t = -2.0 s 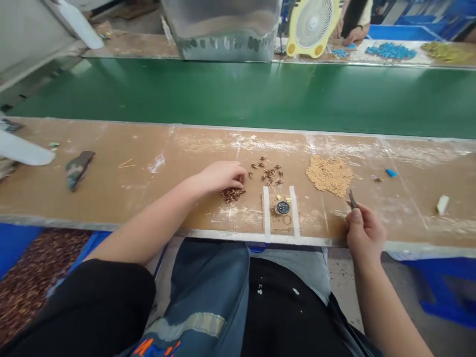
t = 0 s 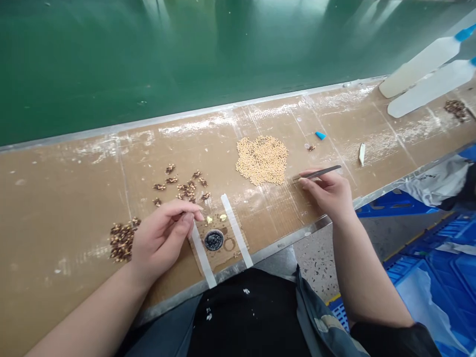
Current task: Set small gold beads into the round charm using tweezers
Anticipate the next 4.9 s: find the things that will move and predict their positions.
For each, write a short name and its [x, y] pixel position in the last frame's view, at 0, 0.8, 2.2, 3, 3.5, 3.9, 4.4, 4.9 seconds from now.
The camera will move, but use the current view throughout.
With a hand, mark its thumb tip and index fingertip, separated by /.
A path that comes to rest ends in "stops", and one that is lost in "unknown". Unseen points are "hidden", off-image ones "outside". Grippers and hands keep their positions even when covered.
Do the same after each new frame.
metal tweezers: [318, 174] [318, 146] [249, 271] [239, 277] [251, 217] [245, 221] [249, 220] [254, 225]
small brown and gold charm: [186, 212] [186, 206] [207, 201] [207, 202] [206, 206] [200, 208] [199, 211] [196, 215]
left hand: [190, 216]/[201, 210] [192, 212]/[192, 205] [212, 201]/[216, 199] [213, 201]/[218, 202] [212, 205]/[216, 209] [213, 209]/[206, 219] [213, 211]/[208, 222] [209, 217]/[204, 228]
right hand: [298, 179]/[299, 177] [296, 147]/[301, 149] [237, 258]/[223, 264] [230, 258]/[220, 264] [228, 213]/[236, 211] [226, 215]/[230, 214] [228, 216]/[232, 214] [237, 221]/[237, 217]

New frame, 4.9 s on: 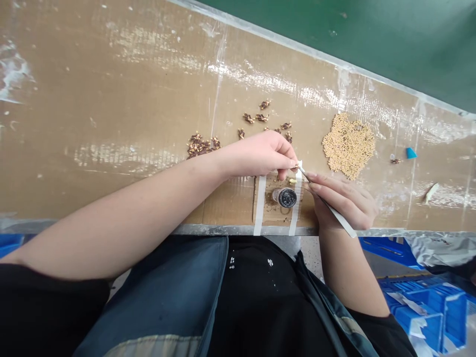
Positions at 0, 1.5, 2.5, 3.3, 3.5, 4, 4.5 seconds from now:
metal tweezers: [328, 203] [347, 160] [361, 152] [383, 177] [369, 200] [361, 203] [363, 203]
small brown and gold charm: [296, 166] [230, 93] stops
small brown and gold charm: hidden hidden [285, 139] [289, 156] [292, 165] [301, 174] [307, 168]
left hand: [294, 174]/[287, 182] [226, 89]/[221, 81] [280, 145]/[277, 144] [284, 158]/[295, 162] [284, 168]/[297, 172] [305, 177]/[299, 180] [317, 170]/[306, 174]
right hand: [309, 192]/[306, 188] [317, 159]/[322, 152] [341, 146]/[338, 147] [346, 168]/[345, 167] [324, 186]/[330, 185] [314, 191]/[319, 188] [321, 187]/[326, 185]

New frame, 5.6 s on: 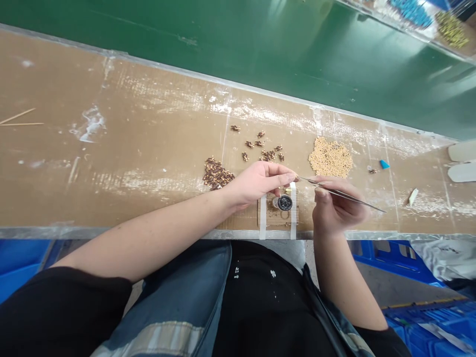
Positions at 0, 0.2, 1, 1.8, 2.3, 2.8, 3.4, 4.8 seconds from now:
metal tweezers: [342, 195] [342, 195] [327, 214] [321, 219] [332, 201] [326, 187] [325, 189] [327, 182]
small brown and gold charm: [296, 178] [296, 179] [287, 175] [288, 174] [288, 175] [290, 177] [289, 178] [289, 187]
left hand: [298, 179]/[297, 183] [299, 179]/[297, 184] [284, 180]/[290, 171] [285, 179]/[289, 170] [285, 180]/[289, 169] [289, 183]/[291, 174] [289, 184]/[290, 175] [291, 192]/[283, 181]
right hand: [312, 188]/[320, 186] [311, 188]/[320, 187] [302, 207]/[304, 206] [296, 209]/[299, 207] [308, 194]/[311, 192] [312, 183]/[312, 182] [308, 187]/[308, 185] [315, 181]/[312, 181]

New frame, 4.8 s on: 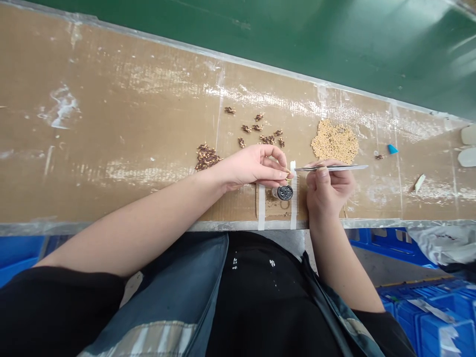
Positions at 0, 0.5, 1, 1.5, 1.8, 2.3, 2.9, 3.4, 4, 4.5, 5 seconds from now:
metal tweezers: [331, 169] [328, 173] [326, 174] [326, 175] [327, 176] [327, 177] [321, 178] [307, 180] [302, 181] [311, 177] [328, 161]
small brown and gold charm: [289, 176] [284, 174] [283, 174] [283, 175] [283, 176] [283, 175] [286, 159] [285, 159] [283, 161] [283, 160] [286, 154]
left hand: [292, 180]/[283, 168] [285, 178]/[278, 163] [285, 181]/[278, 166] [283, 179]/[277, 166] [284, 180]/[277, 167] [284, 180]/[277, 167] [285, 162]/[275, 156] [283, 164]/[275, 158] [281, 165]/[270, 157] [282, 165]/[267, 157] [285, 156]/[265, 149]
right hand: [318, 168]/[315, 168] [309, 171]/[306, 173] [307, 173]/[304, 174] [306, 173]/[304, 174] [306, 174]/[303, 175] [306, 175]/[304, 176] [303, 168]/[298, 163] [292, 175]/[284, 162] [290, 177]/[280, 165] [292, 174]/[284, 165] [315, 163]/[300, 157]

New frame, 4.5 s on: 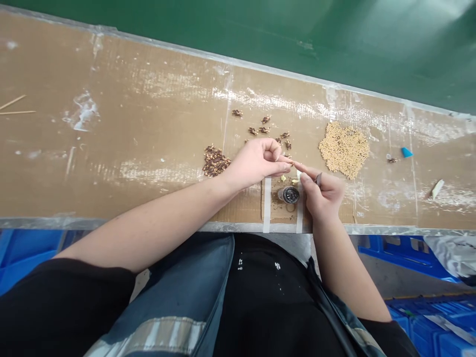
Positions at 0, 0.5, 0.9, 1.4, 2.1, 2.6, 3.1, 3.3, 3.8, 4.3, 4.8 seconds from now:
metal tweezers: [319, 179] [337, 164] [359, 183] [359, 211] [360, 223] [392, 186] [390, 190] [390, 188] [379, 191] [383, 189] [390, 188]
small brown and gold charm: [290, 163] [293, 156] [238, 132] [233, 136] stops
small brown and gold charm: hidden hidden hidden hidden hidden [286, 151] [285, 160] [284, 165] stops
left hand: [288, 167]/[274, 159] [293, 158]/[272, 151] [239, 140]/[235, 133] [238, 166]/[231, 164] [244, 166]/[240, 167] [286, 161]/[289, 153] [288, 165]/[289, 161] [279, 170]/[291, 163] [277, 171]/[296, 159] [274, 172]/[292, 159] [274, 172]/[291, 159]
right hand: [299, 177]/[291, 167] [324, 166]/[307, 159] [348, 185]/[329, 183] [345, 207]/[341, 201] [336, 220]/[333, 213] [365, 178]/[364, 177] [360, 180]/[358, 181] [357, 179]/[357, 180] [350, 181]/[350, 181] [353, 179]/[351, 181] [358, 178]/[357, 181]

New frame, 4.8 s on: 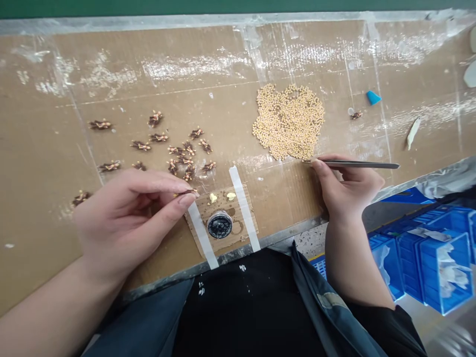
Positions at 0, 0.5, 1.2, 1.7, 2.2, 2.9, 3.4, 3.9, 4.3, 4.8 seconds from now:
metal tweezers: [352, 164] [349, 164] [355, 161] [349, 161] [339, 218] [252, 287] [247, 279] [274, 220] [262, 205] [256, 207]
small brown and gold charm: [190, 192] [189, 191] [190, 193] [191, 191] [198, 187] [211, 175] [214, 173] stops
left hand: [188, 201]/[186, 190] [188, 199]/[186, 190] [190, 198]/[189, 193] [190, 200]/[189, 192] [199, 195]/[197, 189] [205, 178]/[217, 180] [210, 175]/[216, 182] [207, 174]/[218, 177] stops
right hand: [313, 159]/[315, 161] [309, 160]/[311, 161] [314, 158]/[317, 158] [308, 159]/[312, 160] [290, 200]/[293, 201] [242, 242]/[208, 259] [243, 236]/[206, 256] [232, 193]/[233, 198] [226, 187]/[230, 187] [223, 190]/[220, 190]

